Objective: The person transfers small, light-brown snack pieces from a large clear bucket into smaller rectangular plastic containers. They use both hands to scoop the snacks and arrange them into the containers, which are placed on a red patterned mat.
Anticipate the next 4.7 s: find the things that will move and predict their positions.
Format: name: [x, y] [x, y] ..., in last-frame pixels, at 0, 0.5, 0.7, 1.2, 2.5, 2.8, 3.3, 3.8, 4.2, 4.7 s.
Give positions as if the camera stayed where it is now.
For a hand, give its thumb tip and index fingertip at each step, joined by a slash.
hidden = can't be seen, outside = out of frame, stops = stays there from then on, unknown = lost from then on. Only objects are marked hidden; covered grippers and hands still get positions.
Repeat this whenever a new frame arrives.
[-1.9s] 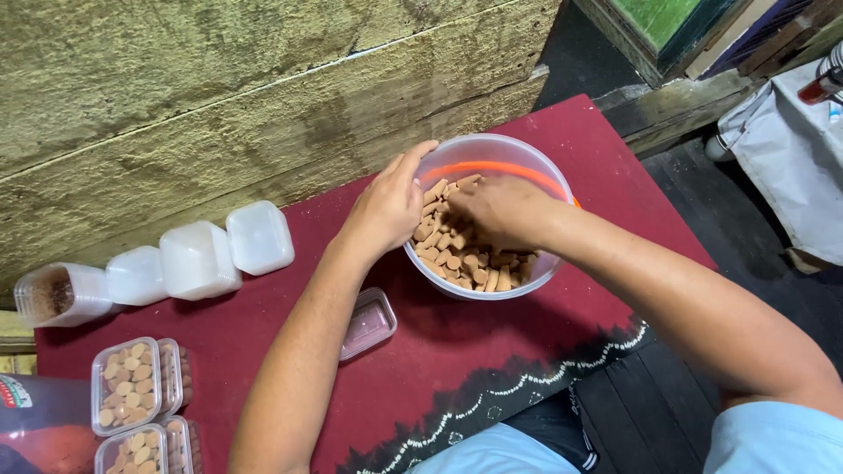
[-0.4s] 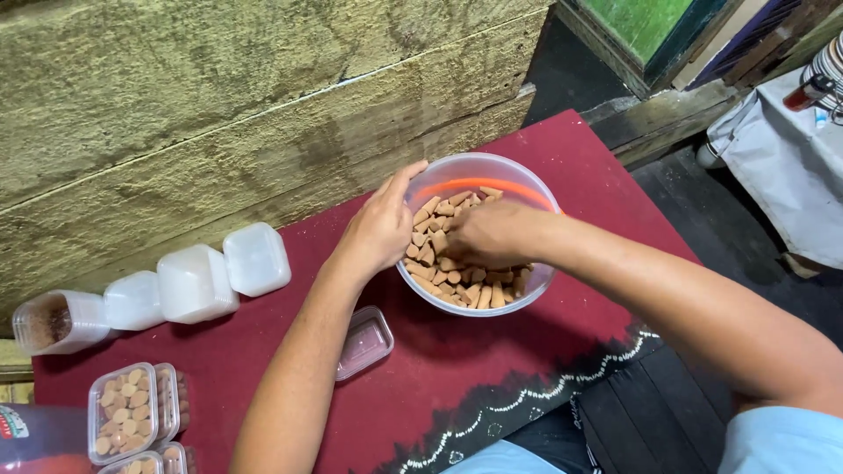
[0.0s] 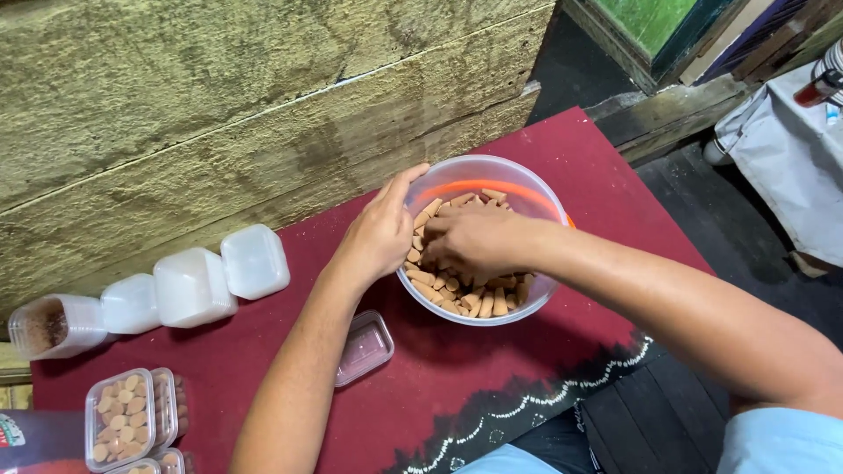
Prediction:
light-brown cone snack pieces: hidden hidden hidden hidden hidden [510, 195] [485, 204] [346, 348] [347, 354] hidden
left hand: [396, 218]/[426, 170] [397, 216]/[426, 170] [396, 214]/[426, 169] [397, 214]/[427, 169] [397, 215]/[425, 169] [414, 203]/[431, 170] [391, 242]/[391, 221] [282, 355]/[279, 344] [324, 359]/[322, 351] [326, 358]/[320, 351]
right hand: [451, 258]/[441, 257] [428, 241]/[437, 242] [472, 230]/[481, 228] [434, 230]/[441, 226] [460, 252]/[459, 240] [486, 209]/[486, 201] [485, 217]/[463, 209] [364, 348]/[357, 339] [356, 342]/[361, 344] [343, 343]/[347, 339]

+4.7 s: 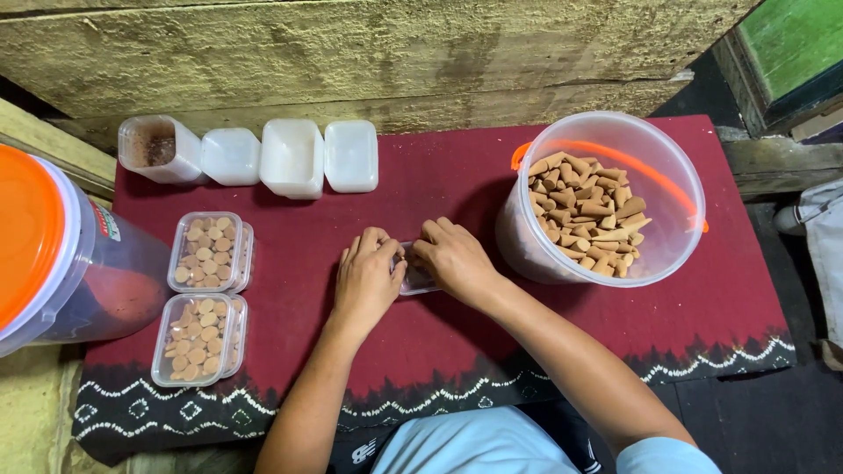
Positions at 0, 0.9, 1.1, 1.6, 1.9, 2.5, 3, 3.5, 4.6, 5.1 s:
small clear rectangular container: [415, 269] [419, 268] [430, 265] [443, 272] stops
left hand: [400, 268]/[397, 259] [405, 263]/[402, 250] [404, 248]/[405, 239] [514, 224]/[521, 223] [564, 184]/[562, 186] [544, 186]/[537, 186] [549, 183]/[539, 182] [538, 190]/[538, 181] [580, 172]/[599, 155] [567, 177]/[575, 173]
right hand: [418, 261]/[424, 257] [425, 259]/[434, 257] [447, 275]/[459, 275] [659, 229]/[666, 244] [665, 178]/[658, 170] [657, 187]/[650, 181] [653, 190]/[647, 181] [651, 191]/[648, 183] [602, 213]/[601, 208] [618, 228]/[613, 199]

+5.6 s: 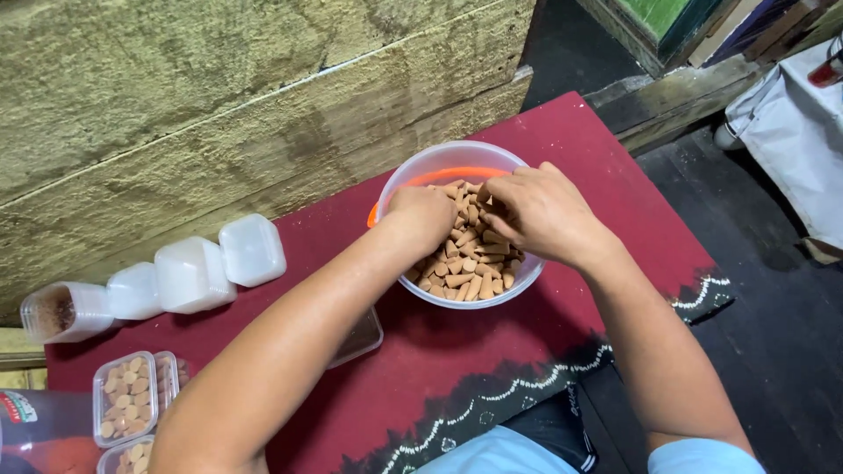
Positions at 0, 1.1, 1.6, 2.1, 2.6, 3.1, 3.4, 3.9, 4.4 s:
light-brown cone snack piece: hidden hidden [348, 262] [339, 331] hidden hidden hidden hidden hidden
left hand: [438, 213]/[437, 209] [429, 207]/[423, 207] [332, 255]/[339, 254] [332, 331]/[333, 328] [344, 324]/[339, 321] [342, 329]/[336, 316] [334, 329]/[330, 315] [334, 330]/[330, 318] [347, 313]/[350, 317]
right hand: [487, 222]/[498, 208] [492, 222]/[499, 209] [490, 215]/[482, 197] [365, 326]/[358, 324] [354, 319]/[361, 320] [355, 317]/[361, 320] [352, 317]/[359, 323] [352, 316]/[360, 317] [375, 329]/[351, 289]

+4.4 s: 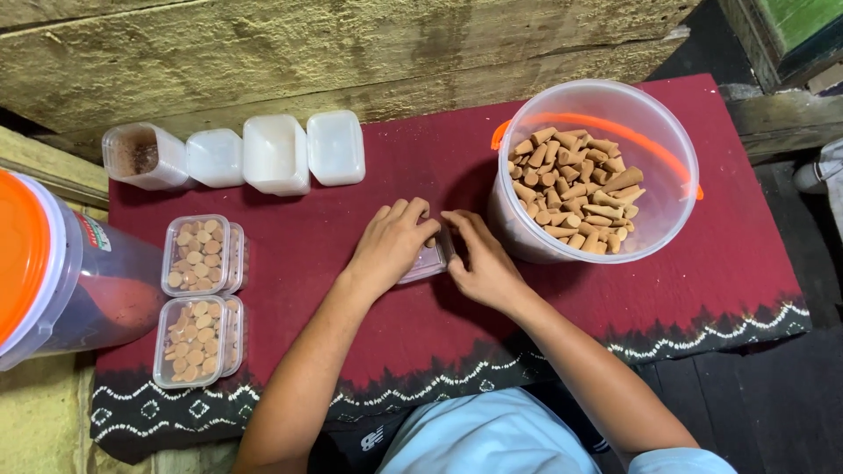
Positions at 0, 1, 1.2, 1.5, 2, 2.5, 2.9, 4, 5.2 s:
small clear rectangular container: [424, 255] [428, 255] [433, 253] [441, 264] stops
left hand: [425, 237]/[427, 242] [430, 233]/[430, 221] [439, 292]/[447, 214] [438, 300]/[464, 230] [483, 227]/[497, 187] [507, 158]/[554, 143] [509, 157]/[548, 153] [513, 156]/[542, 162] [513, 156]/[539, 165]
right hand: [456, 259]/[442, 213] [473, 285]/[473, 217] [508, 306]/[503, 246] [597, 329]/[579, 302] [627, 181]/[617, 170] [567, 226]/[553, 195] [598, 162]/[584, 158] [582, 184]/[574, 181] [574, 149]/[580, 142]

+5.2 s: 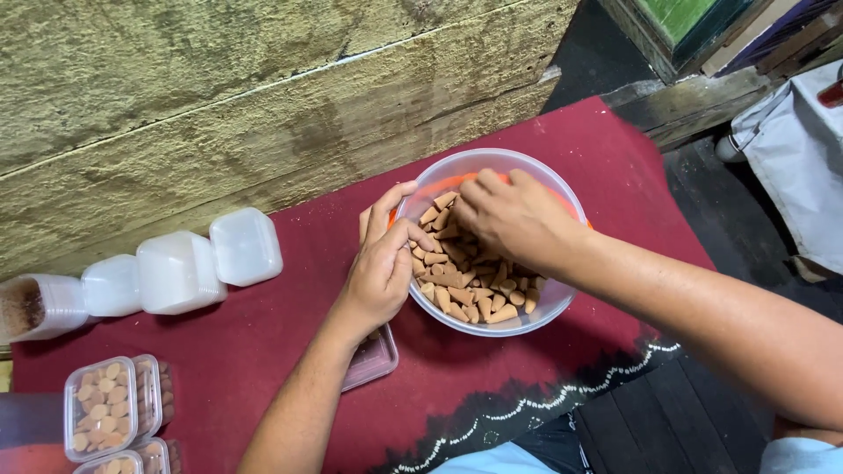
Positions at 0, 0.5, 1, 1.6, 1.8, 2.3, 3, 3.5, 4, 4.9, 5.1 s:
small clear rectangular container: [366, 358] [366, 358] [366, 358] [366, 358] [366, 358] [366, 358] [366, 358] [366, 358] [366, 358] [344, 362] [347, 361]
light-brown cone snack pieces: hidden hidden hidden hidden hidden hidden hidden hidden [448, 234] [338, 359] [335, 358]
left hand: [399, 247]/[426, 251] [399, 247]/[426, 250] [399, 248]/[424, 252] [403, 245]/[426, 251] [402, 246]/[426, 251] [401, 247]/[424, 252] [401, 249]/[425, 251] [399, 249]/[423, 251] [436, 277]/[421, 233] [324, 385]/[322, 377] [331, 381]/[329, 376]
right hand: [467, 216]/[472, 208] [476, 234]/[485, 232] [496, 218]/[497, 206] [514, 252]/[511, 247] [502, 247]/[513, 256] [489, 243]/[512, 250] [509, 261]/[511, 263] [492, 244]/[498, 233] [435, 257]/[430, 243] [357, 371]/[351, 373] [358, 363]/[359, 367]

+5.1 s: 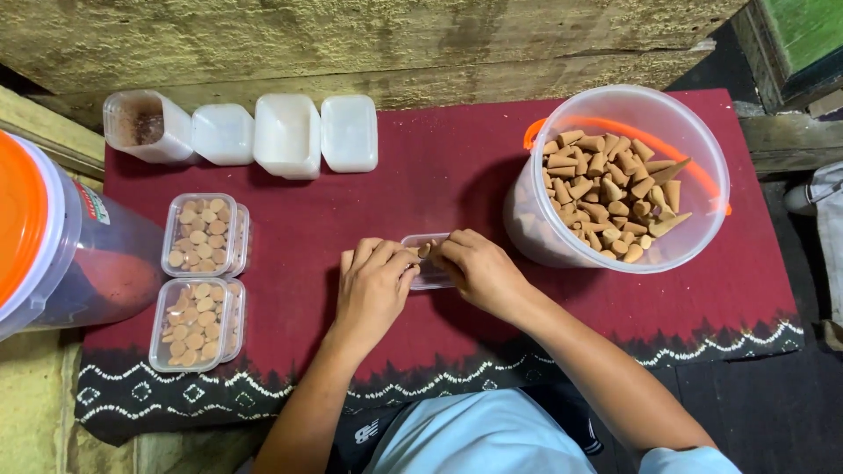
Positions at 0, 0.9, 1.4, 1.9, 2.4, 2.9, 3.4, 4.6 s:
large clear bucket with orange handle: [623, 179] [623, 179] [623, 179] [623, 179] [601, 187] stops
small clear rectangular container: [428, 262] [429, 261] [436, 259] [449, 264] stops
light-brown cone snack pieces: [425, 253] [438, 256] [445, 257] stops
left hand: [416, 272]/[416, 267] [408, 269]/[406, 260] [398, 253]/[391, 258] [472, 221]/[469, 230] [606, 185]/[631, 155] [585, 188]/[587, 178] [587, 217]/[592, 216] [629, 190]/[637, 188]
right hand: [442, 265]/[443, 269] [429, 271]/[428, 262] [446, 273]/[451, 270] [725, 161]/[731, 151] [708, 85]/[666, 120] [710, 89]/[666, 111] [712, 91]/[666, 115] [708, 94]/[671, 126]

